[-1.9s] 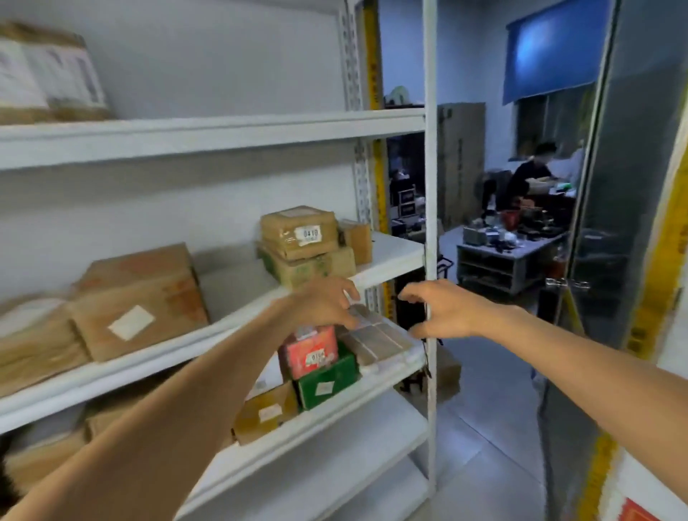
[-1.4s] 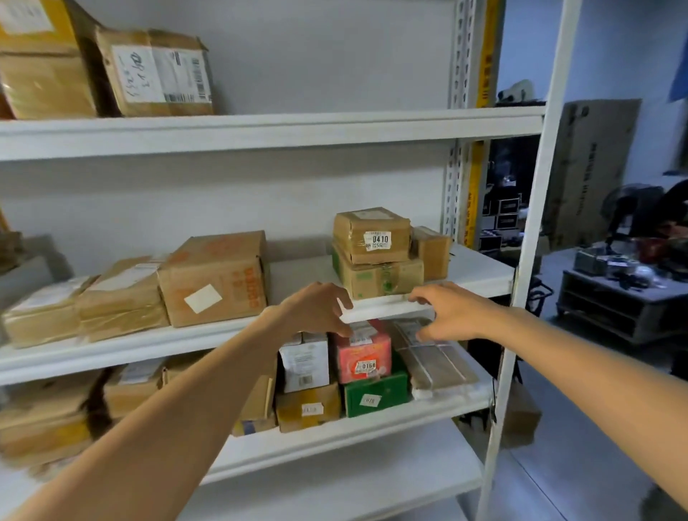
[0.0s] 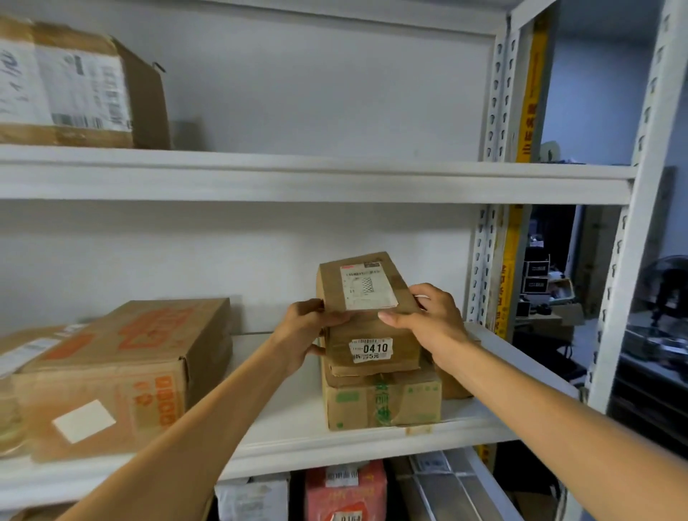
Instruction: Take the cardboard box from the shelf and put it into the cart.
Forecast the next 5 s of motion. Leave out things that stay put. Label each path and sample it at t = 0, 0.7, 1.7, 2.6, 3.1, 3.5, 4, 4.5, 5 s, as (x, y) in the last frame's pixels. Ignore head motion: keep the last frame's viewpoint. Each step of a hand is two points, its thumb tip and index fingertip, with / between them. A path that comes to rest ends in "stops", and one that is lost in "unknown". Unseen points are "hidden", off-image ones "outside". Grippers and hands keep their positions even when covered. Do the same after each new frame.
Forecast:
small taped cardboard box labeled 0410: (365, 312) (359, 301) (360, 307) (290, 297) (280, 294) (164, 294) (132, 310) (130, 309) (122, 312)
flat cardboard box with green-printed tape: (382, 395) (382, 395) (382, 395) (382, 395) (382, 395) (382, 395) (382, 395) (382, 395) (373, 372)
left hand: (350, 318)/(347, 306) (332, 334)/(295, 293) (322, 365)/(298, 276) (218, 299)/(260, 299) (246, 339)/(256, 319) (113, 349)/(135, 291) (86, 344)/(88, 291) (100, 325)/(70, 263) (359, 386)/(339, 366)
right hand: (377, 320)/(396, 298) (370, 347)/(394, 296) (386, 337)/(392, 298) (331, 317)/(327, 281) (315, 308)/(322, 272) (201, 332)/(204, 264) (159, 337)/(161, 298) (218, 340)/(246, 290) (407, 372)/(422, 365)

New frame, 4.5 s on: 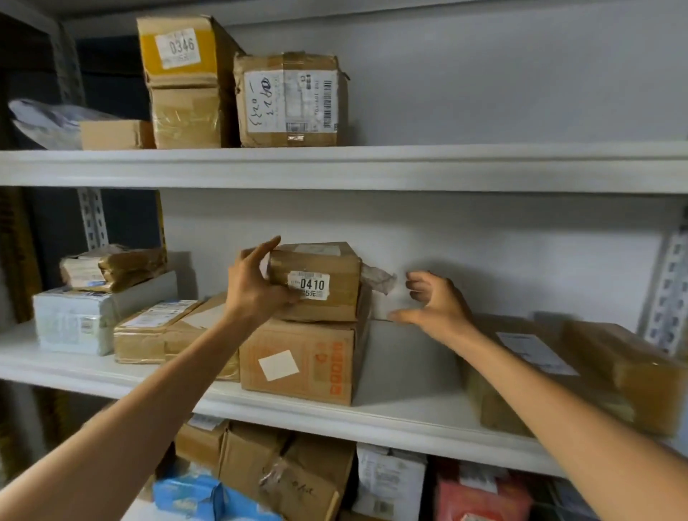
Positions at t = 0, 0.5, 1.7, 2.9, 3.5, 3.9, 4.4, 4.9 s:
small taped cardboard box labeled 0410: (315, 281) (335, 288) stops
flat cardboard box with green-printed tape: (532, 371) (530, 376) (531, 344) hidden hidden hidden hidden hidden
left hand: (299, 291)/(280, 240) (520, 389)/(492, 365) (499, 394)/(472, 331) unknown
right hand: (383, 318)/(404, 276) (586, 387)/(602, 383) (585, 428)/(612, 350) unknown

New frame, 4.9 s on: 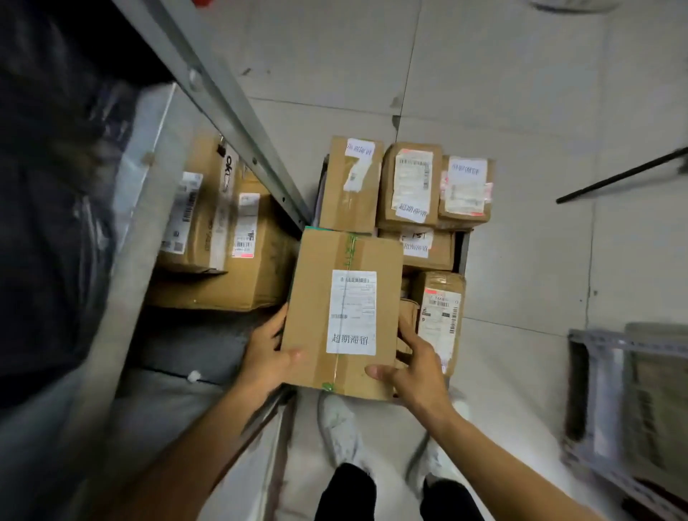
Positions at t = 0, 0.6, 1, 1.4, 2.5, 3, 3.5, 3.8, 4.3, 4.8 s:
flat cardboard box with green-printed tape: (344, 312) (338, 292) (336, 289) (327, 293) stops
left hand: (296, 362)/(292, 307) (301, 330)/(289, 282) (307, 321)/(286, 274) (349, 354)/(349, 294) unknown
right hand: (368, 373)/(384, 312) (357, 347)/(377, 288) (360, 341)/(385, 295) (500, 373)/(455, 280) unknown

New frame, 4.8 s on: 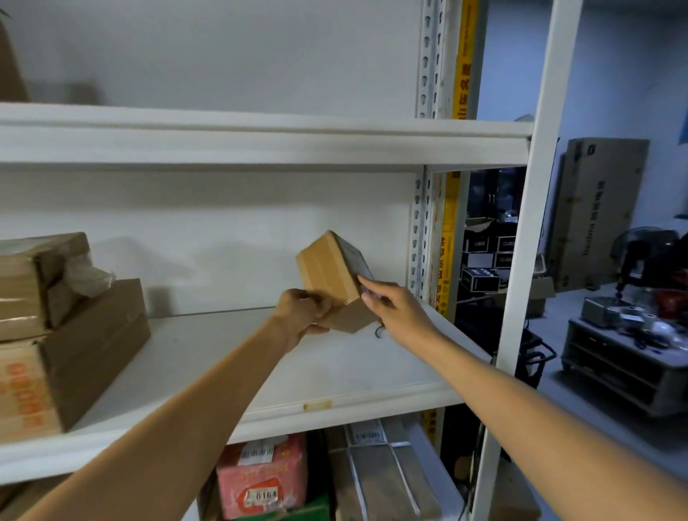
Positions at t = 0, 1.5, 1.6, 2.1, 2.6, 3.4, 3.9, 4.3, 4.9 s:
small cardboard box with large white label: (339, 281) (423, 313) (451, 349) hidden hidden hidden hidden hidden hidden
left hand: (330, 304)/(319, 302) (388, 336)/(396, 303) (407, 370)/(422, 336) unknown
right hand: (361, 293)/(358, 275) (419, 361)/(453, 316) (439, 403)/(487, 353) unknown

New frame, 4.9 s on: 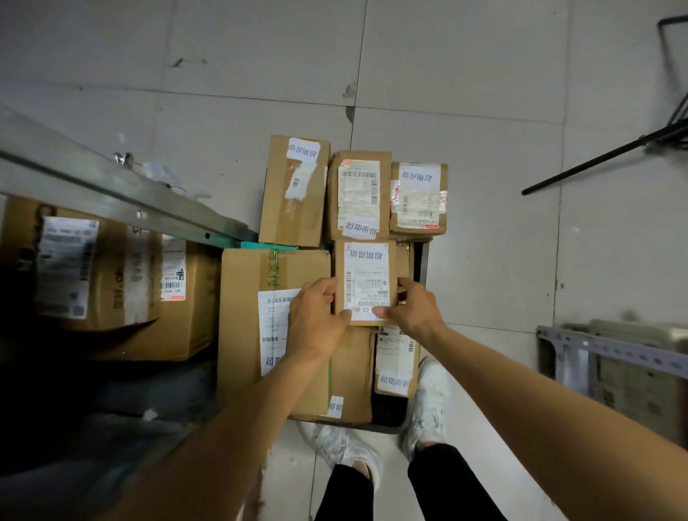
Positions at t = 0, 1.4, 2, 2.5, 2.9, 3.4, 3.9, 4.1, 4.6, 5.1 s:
small cardboard box with large white label: (365, 281) (370, 295) (370, 295) hidden hidden hidden hidden hidden hidden hidden

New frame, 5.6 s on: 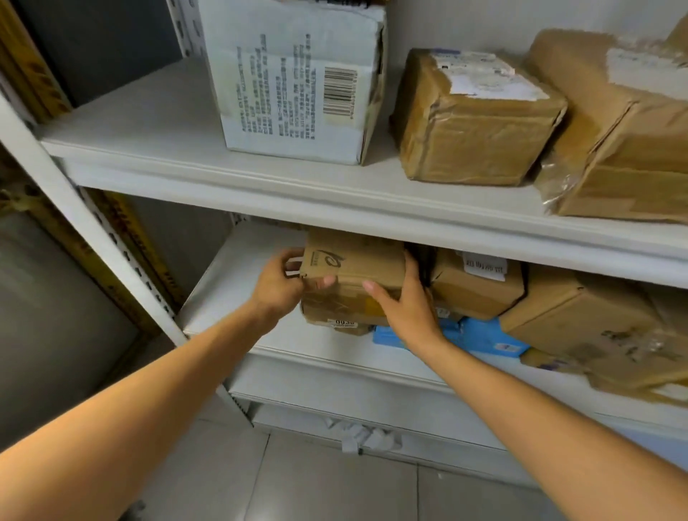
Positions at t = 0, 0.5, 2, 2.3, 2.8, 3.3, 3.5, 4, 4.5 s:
cardboard box with printed heart and text: (353, 275) (348, 272) (372, 378) (424, 437) outside outside hidden hidden hidden
left hand: (335, 280)/(311, 252) (325, 288)/(310, 264) (350, 441)/(311, 378) (402, 501)/(363, 427) outside/(571, 515) outside outside unknown
right hand: (364, 280)/(402, 249) (360, 293)/(384, 265) (413, 446)/(415, 387) (470, 519)/(468, 445) outside outside unknown

